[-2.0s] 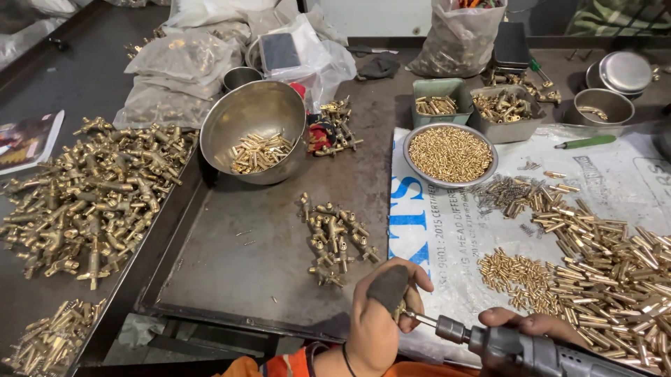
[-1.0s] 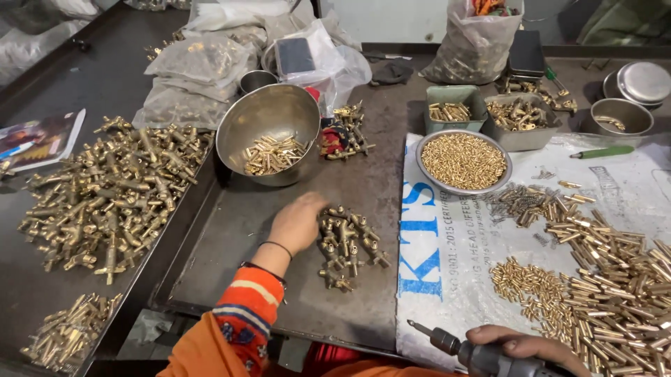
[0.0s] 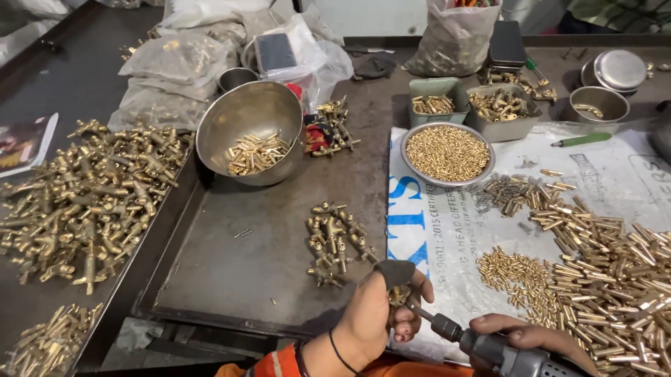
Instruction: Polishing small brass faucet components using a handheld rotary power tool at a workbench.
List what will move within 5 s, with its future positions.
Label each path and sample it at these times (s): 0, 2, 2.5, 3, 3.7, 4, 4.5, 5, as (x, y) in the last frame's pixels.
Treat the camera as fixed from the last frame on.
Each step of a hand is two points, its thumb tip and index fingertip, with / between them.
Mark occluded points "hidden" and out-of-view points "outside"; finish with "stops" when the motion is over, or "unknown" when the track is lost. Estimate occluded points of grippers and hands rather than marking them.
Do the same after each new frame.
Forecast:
grey handheld rotary power tool: (519, 359) hidden hidden hidden (523, 326) (517, 324) (513, 326) (496, 325)
brass valve body: (397, 296) (398, 313) (365, 289) (359, 292) (346, 275) (342, 272) (185, 173) hidden
left hand: (403, 263)/(425, 298) (418, 287)/(426, 315) (378, 265)/(388, 281) (367, 264)/(380, 274) (340, 253)/(355, 244) (336, 249)/(348, 239) (162, 198)/(183, 181) (320, 209)/(328, 188)

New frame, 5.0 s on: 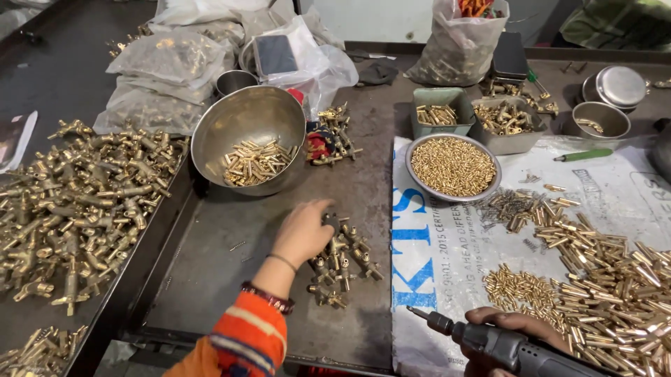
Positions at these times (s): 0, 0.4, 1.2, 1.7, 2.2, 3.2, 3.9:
grey handheld rotary power tool: (508, 349) (529, 356) (512, 282) (499, 277) (476, 294) (483, 302) (492, 311)
brass valve body: (329, 219) (349, 227) (394, 246) (384, 240) (390, 247) hidden hidden
brass valve body: hidden hidden (351, 224) (351, 224) (351, 224) (362, 226) (387, 270)
left hand: (323, 222)/(331, 200) (334, 209)/(344, 200) (394, 222)/(405, 243) (376, 210)/(403, 236) (387, 225)/(405, 235) (361, 233)/(368, 218) (390, 236)/(404, 261)
right hand: (494, 364)/(503, 316) (482, 360)/(500, 318) (473, 288)/(478, 251) (476, 286)/(476, 251) (443, 310)/(459, 267) (452, 314)/(468, 276) (463, 330)/(476, 284)

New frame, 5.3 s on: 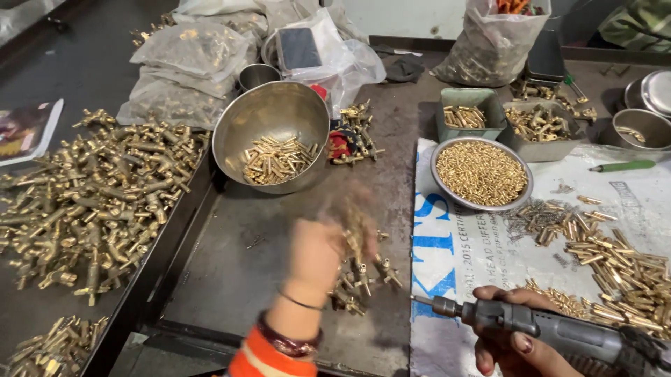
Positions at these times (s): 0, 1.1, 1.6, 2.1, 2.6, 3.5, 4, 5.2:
grey handheld rotary power tool: (535, 326) (537, 340) (538, 349) (513, 365) (471, 367) (480, 361) (480, 358) (563, 321)
brass valve body: hidden (397, 279) (404, 283) (408, 285) (413, 288) (337, 216) hidden hidden
brass valve body: (370, 234) (370, 234) (370, 234) (370, 234) (370, 234) (370, 234) hidden (423, 287)
left hand: (339, 225)/(364, 208) (402, 248)/(400, 270) (406, 247)/(425, 284) (401, 241)/(425, 277) (416, 253)/(432, 284) (313, 218)/(340, 225) (378, 234)/(387, 226) (437, 252)/(462, 279)
right hand: (521, 338)/(512, 294) (498, 352)/(507, 304) (506, 363)/(515, 312) (524, 370)/(506, 343) outside/(477, 374) outside/(489, 374) (500, 370)/(489, 355) (552, 331)/(537, 290)

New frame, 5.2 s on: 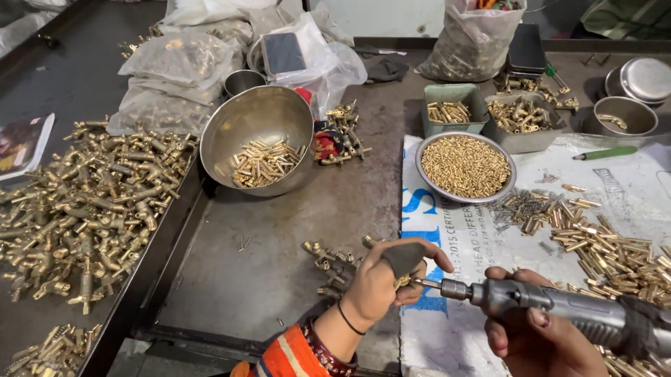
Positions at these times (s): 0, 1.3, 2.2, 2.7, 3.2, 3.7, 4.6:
grey handheld rotary power tool: (545, 307) (533, 320) (518, 320) (521, 317) (518, 323) (510, 343) (516, 339)
brass valve body: (318, 251) hidden (349, 241) (374, 260) (390, 270) (395, 277) (394, 280)
left hand: (417, 245)/(444, 270) (306, 250)/(318, 219) (325, 204)/(336, 204) (375, 234)/(385, 256) (395, 236)/(412, 271) (397, 244)/(417, 266) (402, 248)/(420, 274)
right hand: (535, 317)/(521, 279) (498, 330)/(494, 288) (481, 337)/(485, 290) (488, 333)/(496, 285) (494, 337)/(498, 287) (476, 359)/(494, 309) (487, 357)/(500, 303)

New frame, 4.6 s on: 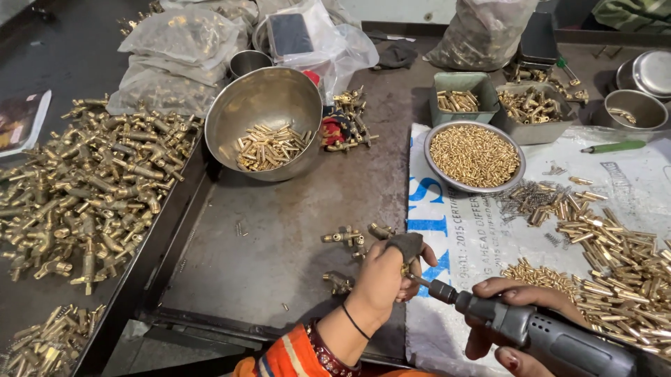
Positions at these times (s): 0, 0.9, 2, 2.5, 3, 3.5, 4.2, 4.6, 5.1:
grey handheld rotary power tool: (529, 330) (531, 327) (533, 319) (533, 316) (523, 317) (524, 320) (532, 330) (551, 329) (487, 362)
brass valve body: (341, 237) (341, 237) (341, 237) (341, 237) (357, 246) (376, 256) (405, 276) (407, 280) (405, 284)
left hand: (412, 237)/(430, 264) (408, 229)/(424, 257) (397, 239)/(421, 255) (390, 251)/(399, 262) (345, 251)/(353, 224) (377, 236)/(387, 229) (408, 246)/(426, 272) (401, 233)/(431, 268) (416, 243)/(432, 280)
right hand: (500, 348)/(514, 294) (498, 341)/(511, 289) (515, 338)/(511, 285) (512, 332)/(510, 285) (498, 334)/(500, 287) (497, 335)/(505, 289) (495, 344)/(511, 296) (528, 349)/(526, 296) outside/(481, 361)

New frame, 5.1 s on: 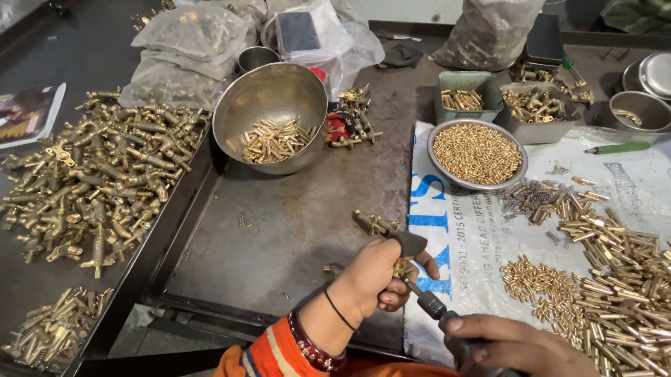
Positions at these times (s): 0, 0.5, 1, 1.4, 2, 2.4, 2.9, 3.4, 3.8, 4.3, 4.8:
grey handheld rotary power tool: (482, 353) (463, 358) (466, 356) (487, 350) (515, 339) (504, 342) (516, 338) (524, 339) (535, 319) (533, 312) (516, 311)
brass valve body: (403, 270) (396, 284) (304, 225) (236, 182) (236, 182) (236, 182) (236, 182) (236, 182) (236, 182) (236, 182) hidden
brass valve body: (368, 221) (368, 221) (368, 221) (366, 227) (409, 275) (407, 277) (402, 271) (399, 274) (402, 278) hidden hidden
left hand: (416, 238)/(431, 274) (419, 261)/(426, 294) (316, 207)/(327, 183) (356, 235)/(371, 214) (416, 249)/(422, 263) (414, 247)/(430, 277) (401, 235)/(428, 272) (399, 236)/(427, 268) (398, 245)/(422, 258) (273, 190)/(270, 175) (231, 188)/(234, 174)
right hand: (488, 368)/(477, 352) (471, 373)/(454, 350) (477, 371)/(466, 351) (478, 364)/(472, 336) (485, 348)/(499, 306) (476, 356)/(489, 310) (487, 356)/(503, 307) (494, 357)/(507, 306) (516, 334)/(516, 287) (511, 330)/(515, 287) (490, 326)/(498, 283)

